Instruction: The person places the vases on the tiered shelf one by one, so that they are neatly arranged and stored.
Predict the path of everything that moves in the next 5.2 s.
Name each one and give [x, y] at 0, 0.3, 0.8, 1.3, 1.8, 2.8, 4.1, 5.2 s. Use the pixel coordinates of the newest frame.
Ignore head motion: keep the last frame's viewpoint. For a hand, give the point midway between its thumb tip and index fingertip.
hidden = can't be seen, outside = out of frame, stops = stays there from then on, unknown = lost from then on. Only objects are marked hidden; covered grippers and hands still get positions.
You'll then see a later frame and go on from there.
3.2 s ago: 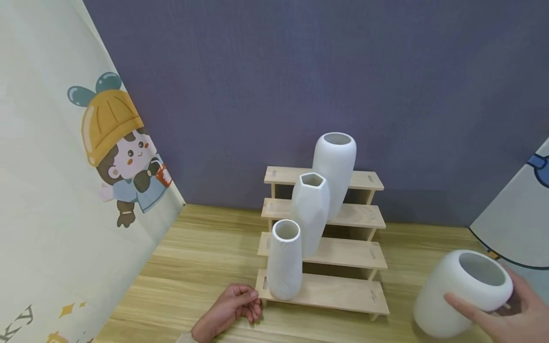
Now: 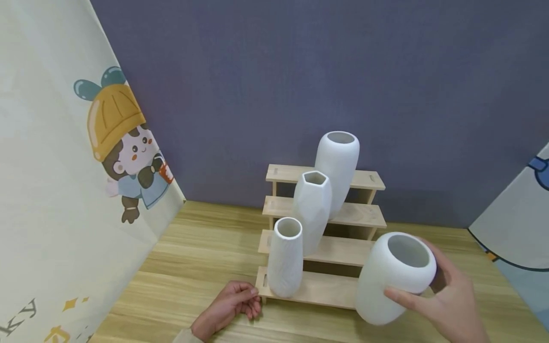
large smooth white oval vase: [393, 278] [393, 272] [396, 257] [396, 244] [396, 233] [394, 211] [391, 190] [389, 138]
left hand: [259, 299] [259, 299] [259, 299] [260, 299] [260, 299] [259, 299] [253, 302] [271, 286]
right hand: [402, 266] [403, 259] [407, 241] [406, 226] [405, 213] [403, 190] [400, 165] [395, 112]

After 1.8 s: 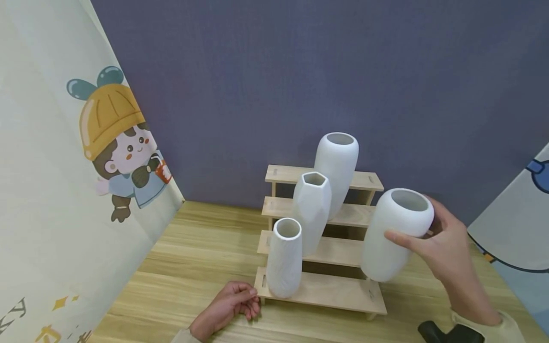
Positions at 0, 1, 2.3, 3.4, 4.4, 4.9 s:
large smooth white oval vase: [395, 234] [393, 212] [390, 191] [389, 139] [376, 121] [371, 122]
left hand: [258, 300] [258, 300] [251, 304] [270, 287] [276, 282] [276, 281]
right hand: [404, 214] [402, 191] [399, 166] [395, 113] [383, 91] [379, 91]

